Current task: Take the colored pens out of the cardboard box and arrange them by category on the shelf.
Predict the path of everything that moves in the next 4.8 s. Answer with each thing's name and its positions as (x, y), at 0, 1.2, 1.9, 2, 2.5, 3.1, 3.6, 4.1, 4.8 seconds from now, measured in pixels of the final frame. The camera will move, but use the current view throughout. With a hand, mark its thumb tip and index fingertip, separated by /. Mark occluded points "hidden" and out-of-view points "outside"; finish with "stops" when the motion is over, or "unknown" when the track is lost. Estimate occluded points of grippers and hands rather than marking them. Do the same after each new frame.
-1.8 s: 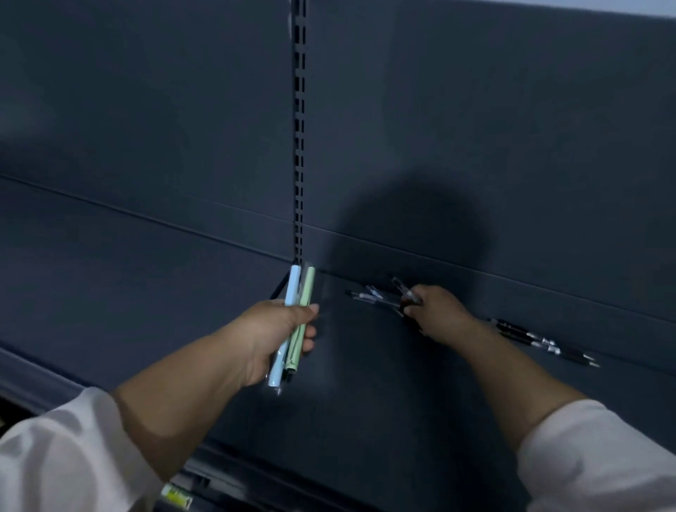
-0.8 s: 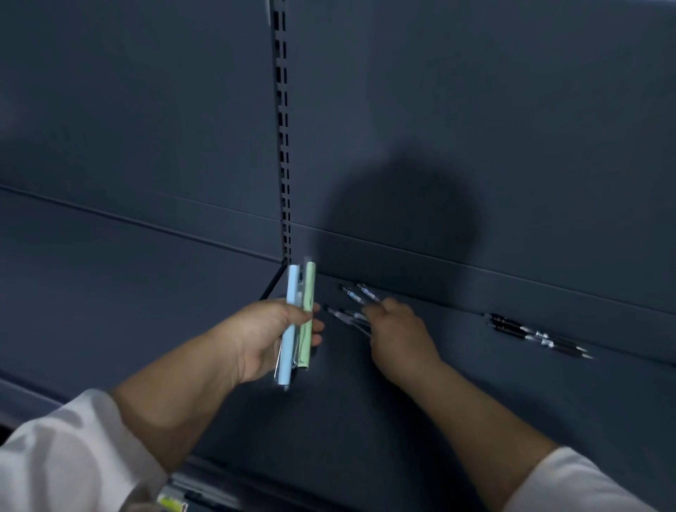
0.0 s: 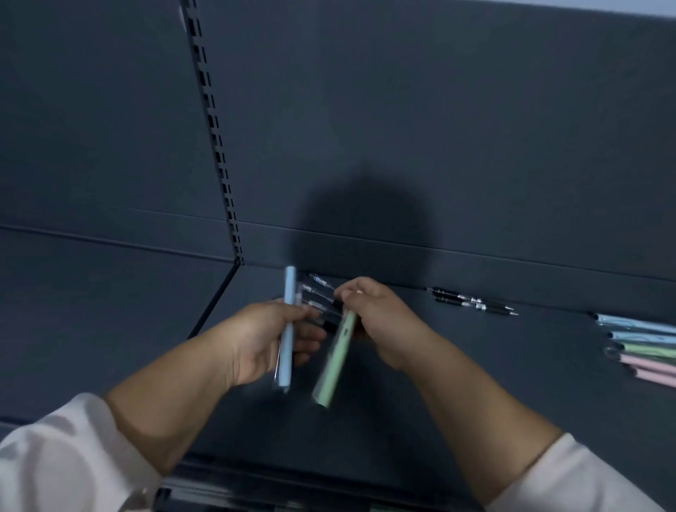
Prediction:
light blue pen: (287, 327) (271, 395) outside outside outside outside hidden hidden hidden
light green pen: (337, 357) (327, 462) outside outside outside outside hidden hidden hidden
left hand: (307, 309)/(318, 315) (281, 368)/(290, 379) (605, 423)/(589, 415) (645, 418)/(641, 411) (670, 401)/(633, 370) (507, 432)/(469, 374) outside unknown
right hand: (339, 294)/(333, 297) (342, 335)/(328, 321) outside outside outside (564, 403)/(539, 343) outside/(175, 478) outside outside

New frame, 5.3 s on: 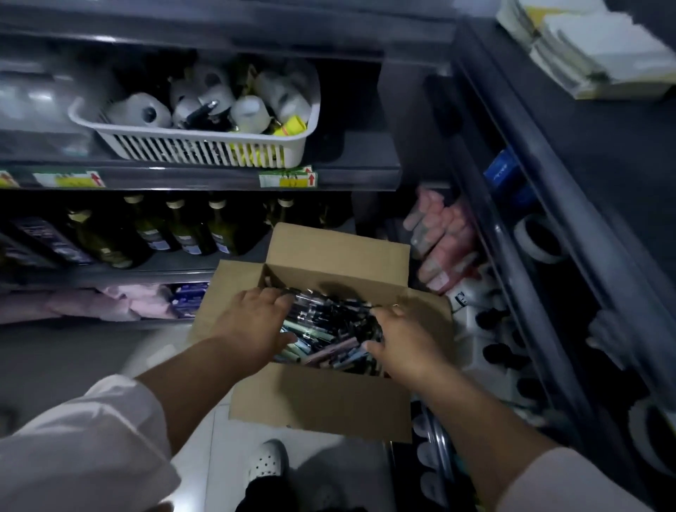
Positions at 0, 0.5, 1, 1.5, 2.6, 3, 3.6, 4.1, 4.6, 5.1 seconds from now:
pink pen: (330, 352) (330, 352) (330, 352) (319, 347) (405, 227) (558, 198) hidden hidden hidden hidden
light green pen: hidden hidden hidden (314, 302) (334, 250) (407, 238) outside hidden hidden hidden
bunch of black pens: hidden hidden hidden (306, 298) (321, 245) (379, 230) outside hidden hidden hidden
pair of black pens: hidden hidden hidden hidden (356, 276) (434, 260) outside hidden hidden hidden
left hand: (301, 329)/(297, 285) (310, 325)/(312, 296) (305, 325)/(310, 307) (309, 309)/(309, 304) (338, 267)/(331, 258) (408, 288)/(398, 255) outside unknown
right hand: (363, 338)/(371, 305) (338, 341)/(345, 311) (330, 349)/(337, 307) (328, 346)/(333, 310) (372, 257)/(373, 251) (466, 233)/(463, 218) outside unknown

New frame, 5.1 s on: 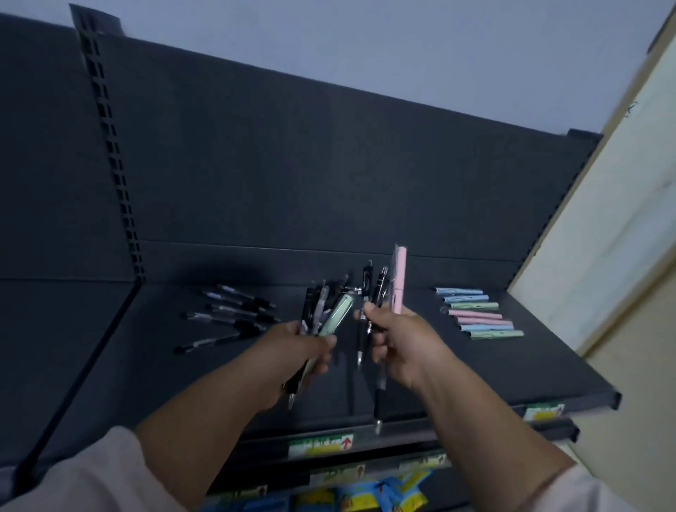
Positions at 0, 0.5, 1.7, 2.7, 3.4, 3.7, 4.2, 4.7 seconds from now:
pink pen: (398, 285) (362, 291) (403, 269) (471, 303) stops
light green pen: (327, 330) (296, 329) (339, 293) (389, 302) (232, 326) (203, 331) (350, 286) (453, 298)
bunch of black pens: (306, 333) (284, 309) (375, 277) (427, 284) (255, 308) (214, 321) (340, 287) (420, 282)
clear pen with black grip: (381, 380) (422, 335) (432, 326) (443, 315) (243, 330) (233, 351) stops
black pen with silver bands: hidden hidden hidden hidden hidden hidden (340, 263) (430, 272)
clear pen with black grip: hidden hidden hidden hidden (220, 300) (182, 310) (315, 281) (398, 277)
left hand: (336, 340)/(329, 340) (307, 321)/(303, 322) (364, 286)/(360, 287) (412, 294)/(413, 294) (249, 315)/(248, 313) (217, 323)/(216, 322) (330, 290)/(328, 295) (412, 286)/(410, 290)
right hand: (360, 308)/(370, 309) (367, 319)/(368, 309) (401, 276)/(398, 284) (445, 277)/(435, 259) (260, 327)/(250, 317) (218, 316)/(208, 316) (355, 272)/(352, 273) (469, 294)/(459, 288)

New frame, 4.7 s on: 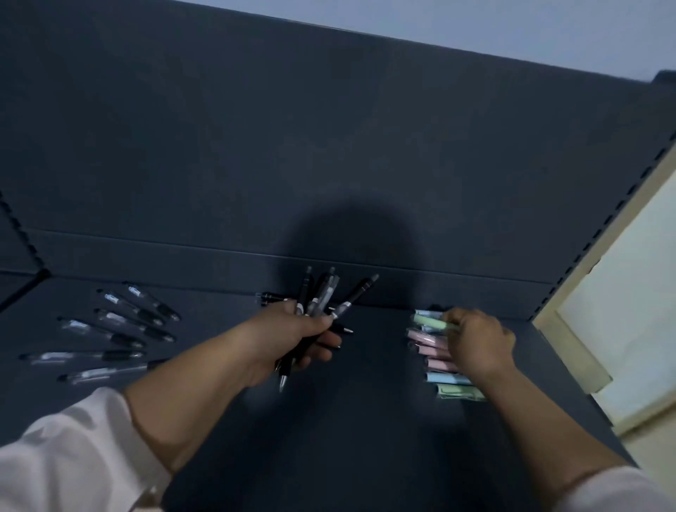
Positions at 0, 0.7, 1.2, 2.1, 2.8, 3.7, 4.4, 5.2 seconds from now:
light green pen: (444, 325) (459, 339) (459, 339) (459, 339) (459, 339) hidden hidden hidden
bunch of black pens: (302, 325) (217, 332) (151, 344) outside (283, 349) (251, 415) hidden hidden
black pen with silver bands: (346, 303) (310, 295) (287, 343) (287, 343) (287, 343) hidden hidden hidden
clear pen with black grip: (322, 301) (257, 302) (217, 310) hidden (120, 342) hidden hidden hidden
left hand: (333, 318)/(332, 323) (259, 318)/(262, 332) (211, 331)/(217, 339) (53, 302)/(96, 312) (269, 359)/(254, 311) outside unknown
right hand: (452, 328)/(441, 316) (303, 298)/(303, 309) (207, 316)/(196, 329) (60, 356)/(59, 351) (308, 354)/(303, 334) outside unknown

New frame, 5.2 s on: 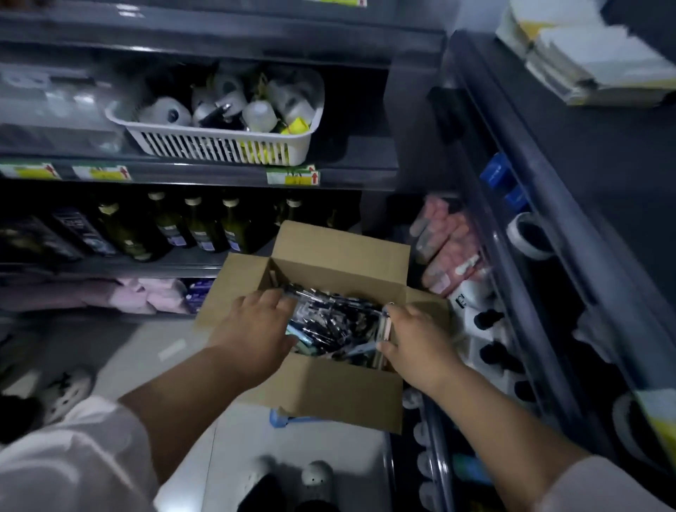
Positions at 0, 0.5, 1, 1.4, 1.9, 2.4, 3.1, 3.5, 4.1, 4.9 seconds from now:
bunch of clear and black pens: hidden hidden hidden hidden hidden (298, 271) (325, 261) (367, 275) hidden hidden
thick black pen with silver bands: hidden hidden hidden hidden (338, 293) (353, 268) (367, 238) (517, 285) hidden hidden
left hand: (302, 327)/(300, 284) (333, 303)/(336, 276) (329, 314)/(325, 290) (316, 323)/(317, 290) (303, 304)/(307, 296) (310, 268)/(317, 276) (346, 245)/(364, 253) (404, 253)/(424, 264) unknown
right hand: (376, 337)/(386, 302) (351, 316)/(361, 301) (339, 321)/(351, 295) (336, 325)/(343, 314) (343, 315)/(343, 309) (350, 295)/(347, 288) (356, 286)/(354, 283) (435, 338)/(420, 320) unknown

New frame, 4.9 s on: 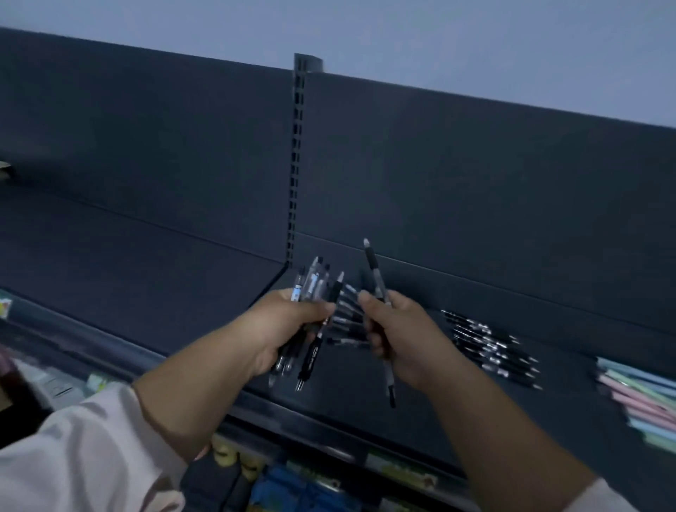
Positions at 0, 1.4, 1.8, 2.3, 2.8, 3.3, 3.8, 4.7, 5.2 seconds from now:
bunch of clear and black pens: (300, 320) (399, 352) (361, 328) (319, 316) (297, 326) (291, 322) (310, 301) (332, 336) (343, 337)
thick black pen with silver bands: (320, 333) (500, 398) stops
clear pen with black grip: (380, 317) (522, 307) (445, 276) (384, 259) (370, 303) (340, 302) (340, 302) hidden hidden
black pen with silver bands: hidden hidden hidden hidden hidden (294, 323) (312, 299) (344, 332) (378, 297)
left hand: (336, 307)/(335, 307) (421, 347)/(426, 349) (387, 325)/(387, 319) (344, 325)/(343, 313) (322, 330)/(320, 325) (312, 311)/(319, 317) (327, 286)/(336, 293) (298, 321)/(304, 305) (377, 279)/(385, 268)
right hand: (357, 293)/(361, 307) (472, 316)/(480, 308) (411, 300)/(392, 294) (380, 287)/(373, 288) (376, 334)/(374, 335) (347, 335)/(341, 345) (324, 327)/(317, 326) (371, 346)/(371, 331) (359, 303)/(361, 296)

